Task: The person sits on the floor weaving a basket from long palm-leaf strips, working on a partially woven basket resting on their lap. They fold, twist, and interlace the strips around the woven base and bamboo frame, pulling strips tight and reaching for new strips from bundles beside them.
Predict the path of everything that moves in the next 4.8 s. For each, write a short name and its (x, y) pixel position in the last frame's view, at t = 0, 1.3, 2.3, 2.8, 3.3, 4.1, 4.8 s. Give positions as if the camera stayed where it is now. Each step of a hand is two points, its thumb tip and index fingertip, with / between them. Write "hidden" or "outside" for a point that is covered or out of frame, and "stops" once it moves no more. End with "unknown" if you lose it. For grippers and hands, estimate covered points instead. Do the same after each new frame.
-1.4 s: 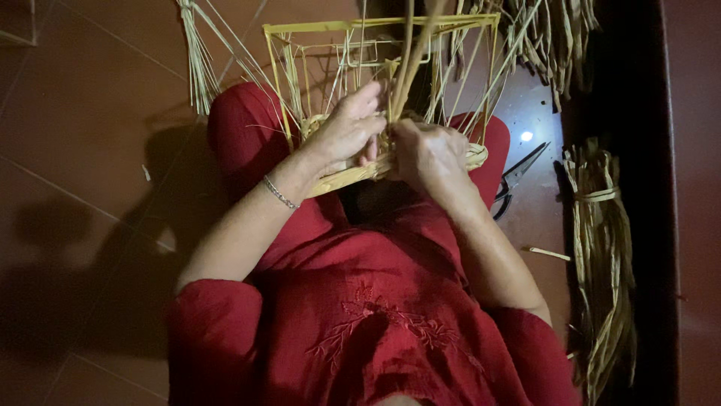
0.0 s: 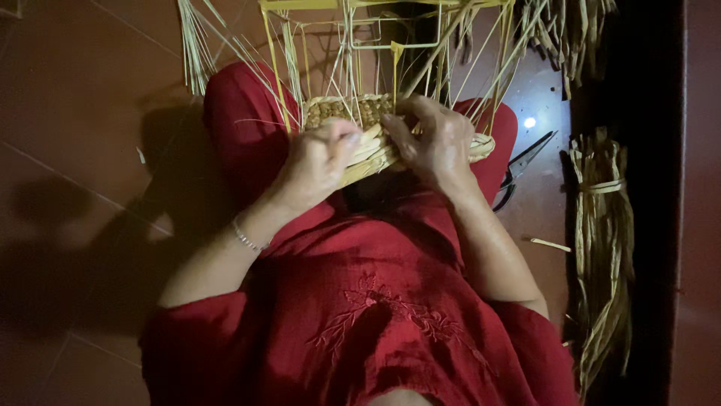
partly woven basket with yellow frame: (381, 99) (379, 110) (382, 102) (384, 99) (383, 106) (384, 106) (402, 112)
left hand: (354, 135)/(357, 139) (272, 182)/(278, 174) (368, 134)/(359, 134) (367, 129)/(360, 130) (380, 177)/(383, 174) (329, 163)/(321, 163) (335, 185)/(333, 175)
right hand: (386, 114)/(398, 111) (393, 146)/(383, 123) (395, 138)/(402, 132) (402, 138)/(405, 133) (387, 139)/(387, 133) (382, 130)/(395, 126) (375, 163)/(368, 139)

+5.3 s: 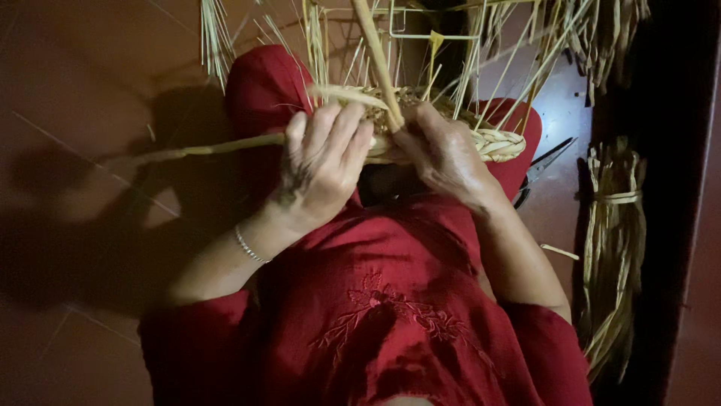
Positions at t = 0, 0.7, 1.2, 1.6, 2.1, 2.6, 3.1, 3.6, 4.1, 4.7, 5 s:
partly woven basket with yellow frame: (408, 96) (405, 92) (404, 96) (407, 97) (405, 96) (403, 98) (409, 92) (409, 91) (412, 91) (416, 92) (424, 98)
left hand: (371, 138)/(372, 118) (367, 141)/(364, 141) (346, 154)/(341, 126) (346, 162)/(338, 154) (321, 155)/(312, 149) (310, 172)/(309, 159) (337, 126)/(326, 133) (343, 148)/(348, 151) (367, 117)/(347, 91) (320, 137)/(311, 141) (349, 192)/(319, 185)
right hand: (397, 133)/(405, 131) (393, 132)/(396, 125) (385, 147)/(377, 138) (385, 133)/(394, 133) (378, 126)/(403, 77) (370, 146)/(361, 123) (374, 131)/(379, 124) (372, 126)/(375, 116) (362, 130)/(371, 125) (370, 120)/(381, 127) (366, 131)/(376, 111)

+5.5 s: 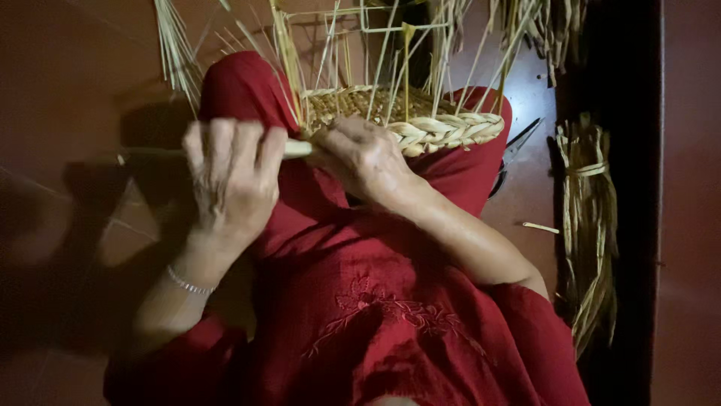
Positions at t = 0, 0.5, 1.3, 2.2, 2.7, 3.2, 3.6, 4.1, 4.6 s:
partly woven basket with yellow frame: (392, 88) (390, 73) (385, 73) (390, 83) (366, 113) (333, 111) (326, 101) (346, 102) (396, 91)
single dried palm-leaf strip: hidden hidden hidden hidden hidden hidden hidden (526, 251) (298, 203)
left hand: (287, 137)/(277, 132) (295, 115)/(303, 104) (261, 111)/(270, 99) (219, 116)/(237, 120) (136, 128)/(159, 148) (202, 166)/(213, 152) (190, 164)/(207, 157) (221, 178)/(217, 178) (263, 195)/(291, 190)
right hand: (318, 155)/(314, 134) (319, 107)/(324, 81) (293, 113)/(305, 103) (516, 96)/(516, 87) (488, 138)/(480, 135) (587, 192)/(596, 184) (588, 215)/(599, 219) (527, 244)/(525, 244) (379, 224)/(382, 213)

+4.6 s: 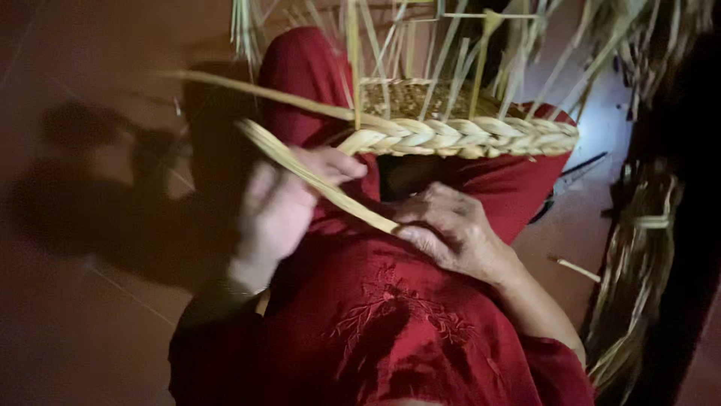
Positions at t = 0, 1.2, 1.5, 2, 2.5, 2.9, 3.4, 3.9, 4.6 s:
partly woven basket with yellow frame: (456, 90) (462, 56) (468, 56) (467, 58) (464, 54) (477, 36) (478, 9) (511, 39) (508, 61)
single dried palm-leaf strip: (327, 186) (274, 102) (271, 106) (293, 116) hidden hidden hidden hidden hidden
left hand: (291, 172)/(321, 173) (372, 101)/(366, 101) (375, 117)/(365, 110) (361, 145)/(356, 140) (356, 97)/(349, 98) (331, 103)/(325, 84) (345, 65)/(313, 13) (352, 5)/outside outside
right hand: (404, 227)/(409, 217) (403, 82)/(400, 64) (402, 96)/(393, 75) (401, 110)/(391, 70) (369, 112)/(372, 80) (387, 80)/(393, 68) (664, 54)/(671, 22) (681, 134)/(692, 107) (606, 185)/(628, 164)

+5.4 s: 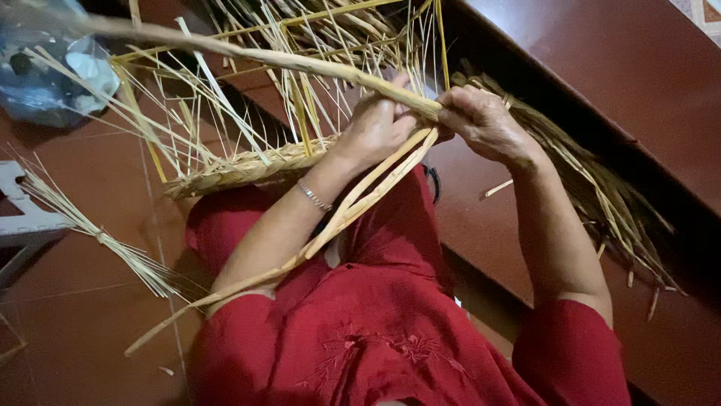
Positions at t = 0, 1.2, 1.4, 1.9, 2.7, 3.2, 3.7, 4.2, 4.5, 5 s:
partly woven basket with yellow frame: (299, 113) (292, 124) (294, 120) (295, 123) (293, 127) (296, 131) (299, 128) stops
left hand: (411, 115)/(409, 117) (370, 168)/(365, 166) (372, 175)/(374, 154) (395, 178)/(399, 164) (380, 124)/(380, 128) (411, 170)/(409, 148) (358, 150)/(358, 147) (337, 202)/(318, 185) (312, 244)/(288, 220) (338, 262)/(324, 229)
right hand: (438, 113)/(436, 117) (430, 108)/(430, 109) (418, 111)/(431, 90) (426, 134)/(409, 121) (418, 133)/(417, 120) (404, 147)/(404, 137) (403, 129)/(411, 131) (404, 128)/(418, 103) (398, 132)/(430, 78) (395, 126)/(398, 126)

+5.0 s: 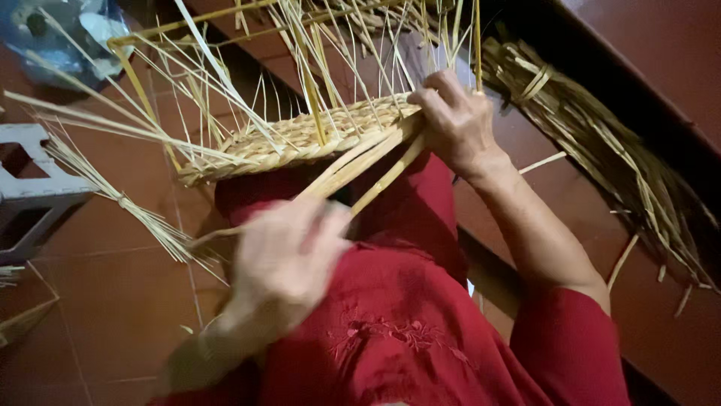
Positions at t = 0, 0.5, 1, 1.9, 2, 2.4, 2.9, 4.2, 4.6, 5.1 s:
left hand: (347, 238)/(333, 204) (364, 161)/(366, 145) (397, 101)/(386, 101) (351, 137)/(346, 132) (355, 141)/(351, 139) (361, 157)/(344, 144) (346, 159)/(350, 148) (381, 158)/(375, 126) (345, 147)/(338, 141) (323, 143)/(307, 130)
right hand: (414, 94)/(417, 94) (423, 132)/(414, 111) (428, 108)/(422, 104) (412, 101)/(418, 106) (417, 96)/(423, 105) (415, 94)/(419, 87) (405, 131)/(394, 113) (401, 120)/(393, 117) (395, 104)/(402, 112) (392, 101)/(402, 93)

